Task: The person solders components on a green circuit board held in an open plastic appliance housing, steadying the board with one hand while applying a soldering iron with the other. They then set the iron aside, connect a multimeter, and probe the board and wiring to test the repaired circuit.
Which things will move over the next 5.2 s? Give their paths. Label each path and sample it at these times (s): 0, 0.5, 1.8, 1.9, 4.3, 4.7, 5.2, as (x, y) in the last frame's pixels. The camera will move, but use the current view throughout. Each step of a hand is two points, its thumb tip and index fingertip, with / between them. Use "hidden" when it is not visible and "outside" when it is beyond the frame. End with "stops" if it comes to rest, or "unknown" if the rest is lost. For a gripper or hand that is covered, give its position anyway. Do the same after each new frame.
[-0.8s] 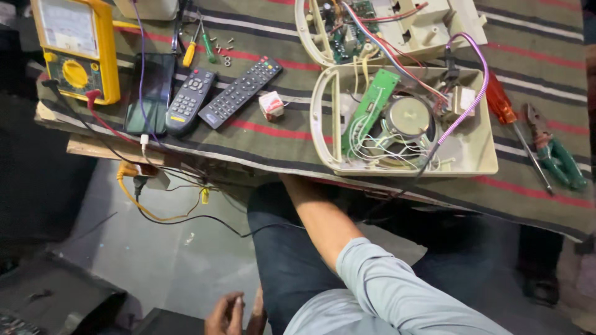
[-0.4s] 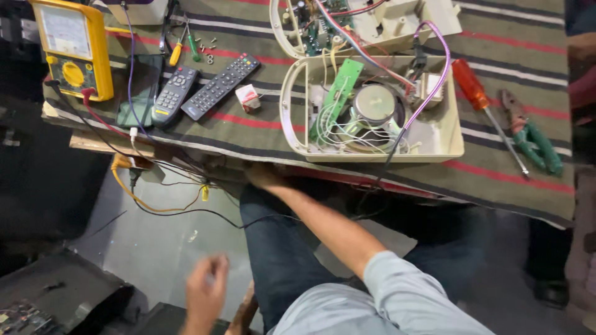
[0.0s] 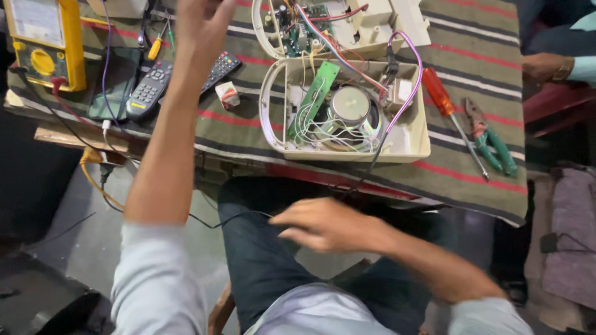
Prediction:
narrow green circuit board with red LED: (314, 99) (314, 99) (314, 99) (314, 99) (310, 87) (297, 72) (297, 66)
right hand: (293, 234)/(281, 220) (481, 12)/(466, 20) (417, 14)/(417, 14) (417, 15)/(416, 16) unknown

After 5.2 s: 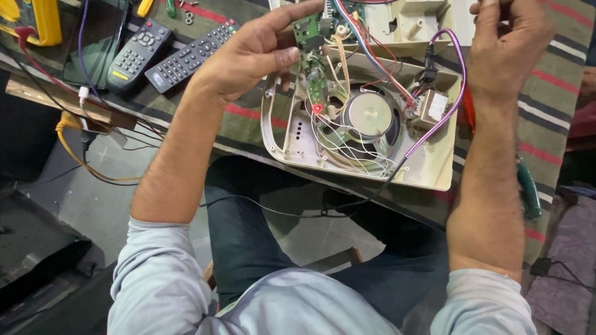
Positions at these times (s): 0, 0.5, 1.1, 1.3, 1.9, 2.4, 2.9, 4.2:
narrow green circuit board with red LED: (313, 61) (302, 75) (308, 71) (303, 78) stops
black smartphone: (93, 45) (93, 45) (93, 45) (93, 45) (93, 45) (93, 45) (93, 45) (94, 31)
left hand: (298, 57)/(318, 7) (286, 68)/(302, 16) (291, 62)/(310, 18) (288, 68)/(302, 24) (182, 30)/(182, 36) (88, 75)/(77, 57) (125, 84)/(105, 62) (115, 51)/(60, 11)
right hand: (492, 2)/(477, 14) (477, 5)/(464, 16) (474, 2)/(461, 13) (473, 7)/(459, 16) (472, 14)/(464, 16) (480, 19)/(467, 21) stops

